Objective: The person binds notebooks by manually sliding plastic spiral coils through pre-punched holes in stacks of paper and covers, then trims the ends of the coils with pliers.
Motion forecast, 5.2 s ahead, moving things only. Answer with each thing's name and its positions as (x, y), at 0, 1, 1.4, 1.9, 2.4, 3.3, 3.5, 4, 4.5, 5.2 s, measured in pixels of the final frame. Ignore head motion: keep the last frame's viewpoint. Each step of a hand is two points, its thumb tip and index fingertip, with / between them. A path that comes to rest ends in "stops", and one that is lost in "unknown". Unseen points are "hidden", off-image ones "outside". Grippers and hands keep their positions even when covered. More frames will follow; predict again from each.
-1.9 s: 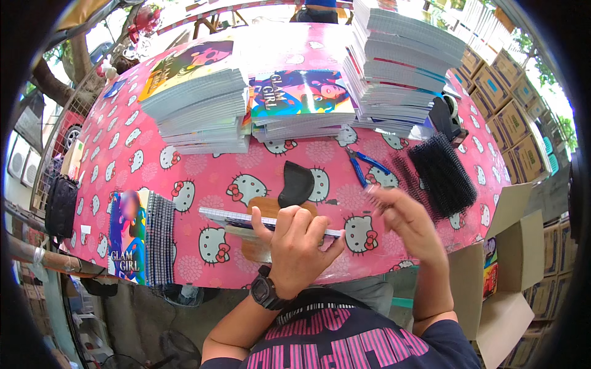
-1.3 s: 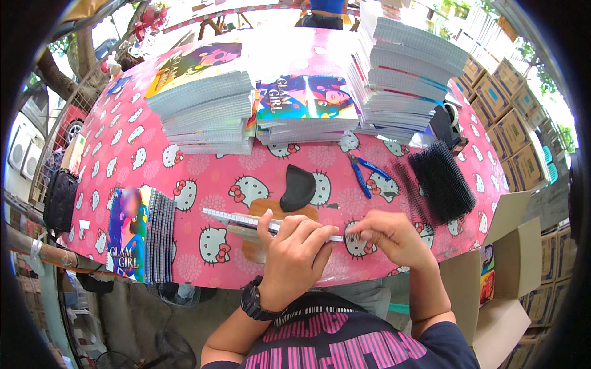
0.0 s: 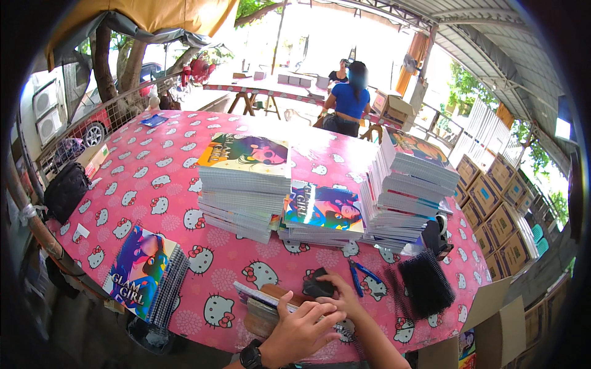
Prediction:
blue Glam Girl notebook: (270, 304) (283, 311) (285, 310) (278, 306) (288, 303) (304, 307) (298, 309) (305, 313) (116, 256) (148, 269)
black rubber pad: (319, 285) (336, 307) (333, 318) (308, 293) (296, 272) (315, 284) (317, 286) (324, 289) (330, 292) (330, 292)
black spiral coil: hidden (339, 328) (354, 339) (320, 322) (300, 304) (313, 306) (310, 298) (292, 295) (171, 258) (172, 282)
left hand: (335, 331)/(335, 324) (312, 327)/(311, 295) (293, 319)/(285, 278) (257, 302)/(240, 271) (247, 290)/(245, 273) (271, 292)/(269, 279) (295, 301)/(290, 290) (294, 301)/(275, 279) (113, 310)/(105, 296) (100, 275)/(111, 265)
right hand: (315, 303)/(319, 278) (350, 328)/(336, 311) (334, 319)/(325, 310) (313, 303)/(307, 291) (294, 282)/(298, 267) (303, 302)/(299, 275) (295, 309)/(303, 290) (296, 305)/(300, 294) (154, 213)/(159, 211) (178, 238)/(185, 223)

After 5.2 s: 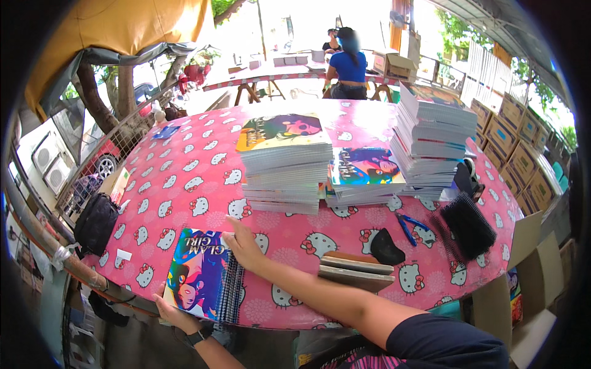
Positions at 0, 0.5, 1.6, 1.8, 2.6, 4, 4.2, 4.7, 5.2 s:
blue Glam Girl notebook: (367, 166) (361, 172) (331, 269) (349, 258) (355, 263) (353, 266) (337, 268) stops
black spiral coil: hidden hidden hidden hidden hidden hidden (442, 225) (413, 263) (416, 273)
left hand: (152, 295)/(160, 282) (184, 305)/(162, 297) (299, 279)/(300, 263) (306, 279)/(300, 261) (307, 263)/(302, 249) (335, 266)/(298, 240) (391, 279)/(380, 243) (389, 271)/(388, 263) (392, 275)/(391, 264)
right hand: (225, 233)/(228, 218) (371, 188)/(366, 175) (359, 308)/(348, 279) (392, 258)/(389, 240) (390, 288)/(387, 273) (444, 222)/(444, 211) (445, 224)/(442, 210) (407, 268)/(404, 258) (402, 248)/(394, 232)

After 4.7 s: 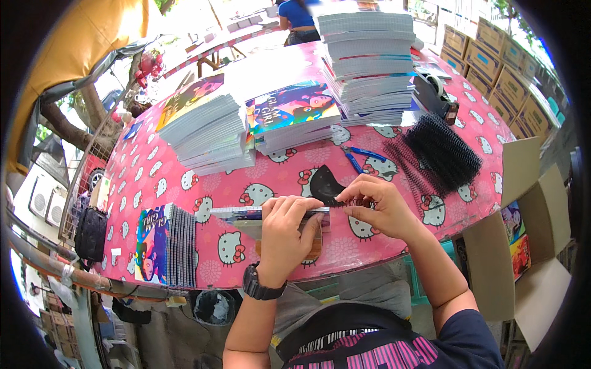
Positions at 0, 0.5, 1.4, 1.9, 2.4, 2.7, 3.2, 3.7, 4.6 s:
blue Glam Girl notebook: (260, 215) (260, 217) (262, 218) (285, 218) (286, 219) (266, 214) (286, 212) (289, 208) (275, 211)
black rubber pad: (325, 185) (325, 185) (350, 196) (330, 190) (331, 185) (326, 193) (300, 185) (282, 181) hidden
black spiral coil: (356, 203) (361, 216) (373, 216) (361, 209) (349, 209) (364, 210) (332, 207) (325, 197) (296, 197)
left hand: (321, 215)/(317, 206) (327, 219)/(323, 207) (330, 215)/(324, 205) (305, 224)/(285, 202) (306, 217)/(277, 187) (253, 211)/(198, 196) (236, 213)/(224, 197) (238, 210)/(229, 196) (263, 208)/(255, 199)
right hand: (348, 210)/(341, 198) (341, 186)/(334, 167) (356, 225)/(333, 193) (344, 190)/(327, 197) (330, 187)/(318, 189) (334, 181)/(309, 196) (291, 192)/(291, 187) (273, 182)/(275, 177) (272, 217)/(263, 191)

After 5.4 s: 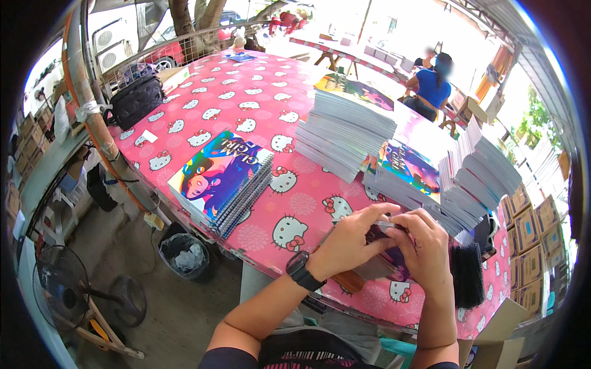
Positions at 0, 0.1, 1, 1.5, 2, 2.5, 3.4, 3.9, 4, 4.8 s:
blue Glam Girl notebook: (388, 244) (383, 228) (221, 171) stops
blue Glam Girl notebook: (409, 169) (409, 169) (405, 163) (379, 241) (373, 241) (373, 234) (373, 241) (356, 240) (350, 245) (332, 242)
black spiral coil: (390, 226) (390, 216) (243, 187) stops
left hand: (394, 237)/(393, 219) (374, 214)/(375, 191) (193, 178)/(191, 164) (346, 234)/(352, 214) (343, 218)/(347, 201) (341, 208)/(345, 191) (320, 192)/(324, 181) (320, 195)/(334, 191) (323, 204)/(333, 197) (318, 201)/(322, 206)
right hand: (385, 238)/(397, 216) (390, 210)/(409, 179) (419, 193)/(420, 177) (406, 263)/(409, 249) (401, 271)/(407, 262) (397, 271)/(404, 260) (280, 257)/(269, 190) (410, 249)/(426, 225) (411, 252)/(422, 232) (436, 266)/(444, 260)

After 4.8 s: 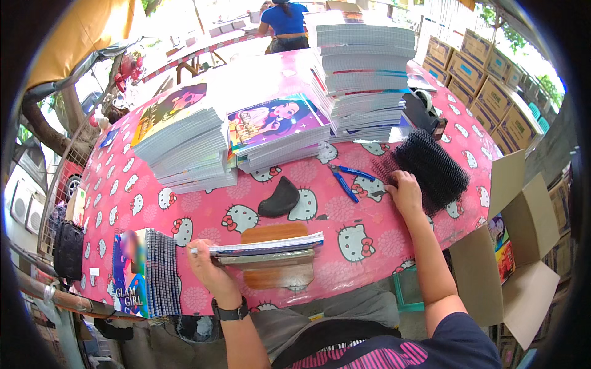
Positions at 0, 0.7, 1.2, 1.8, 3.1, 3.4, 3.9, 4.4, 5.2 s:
blue Glam Girl notebook: (260, 249) (240, 251) (237, 248) (247, 251) (273, 251) (268, 249) (261, 253) (269, 245) (264, 256)
black rubber pad: (280, 199) (280, 199) (280, 199) (277, 202) (318, 224) (310, 238) (272, 227) (241, 217) (253, 221)
black spiral coil: (388, 180) (333, 233) (325, 237) (360, 258) (338, 250) (350, 252) (310, 250) (289, 241) (285, 236)
left hand: (195, 247)/(205, 246) (317, 244)/(301, 230) (303, 247)/(300, 237) (324, 256)/(329, 246) (309, 257)/(283, 221) (290, 255)/(259, 219) (232, 251)/(201, 230) (222, 242)/(211, 225) (264, 248)/(253, 239)
right hand: (387, 186)/(391, 174) (340, 235)/(327, 219) (326, 244)/(315, 234) (286, 217)/(282, 188) (344, 236)/(328, 229) (313, 240)/(302, 229) (284, 228)/(281, 211) (256, 225)/(250, 218) (267, 263)/(262, 237)

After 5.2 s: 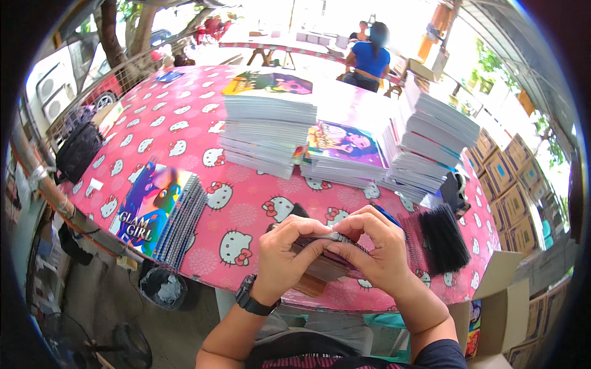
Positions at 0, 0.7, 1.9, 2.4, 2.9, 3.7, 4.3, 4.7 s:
blue Glam Girl notebook: (331, 244) (206, 259) (154, 201) stops
purple illustrated notebook: (345, 143) (345, 143) (343, 141) (309, 224) (309, 234) (286, 244) (285, 232) (282, 234)
black spiral coil: (342, 237) (376, 240) (177, 212) stops
black spiral coil: hidden hidden hidden hidden hidden (412, 235) (372, 257) (372, 259)
left hand: (324, 240)/(320, 228) (250, 218)/(202, 181) (100, 230)/(85, 218) (255, 218)/(272, 210) (261, 226)/(261, 205) (253, 211)/(252, 197) (349, 262)/(347, 252) (347, 261)/(348, 252)
right hand: (330, 251)/(337, 228) (382, 172)/(369, 162) (348, 151)/(352, 135) (340, 245)/(330, 222) (350, 271)/(354, 256) (413, 240)/(416, 232) (376, 264)/(372, 249) (377, 268)/(377, 256)

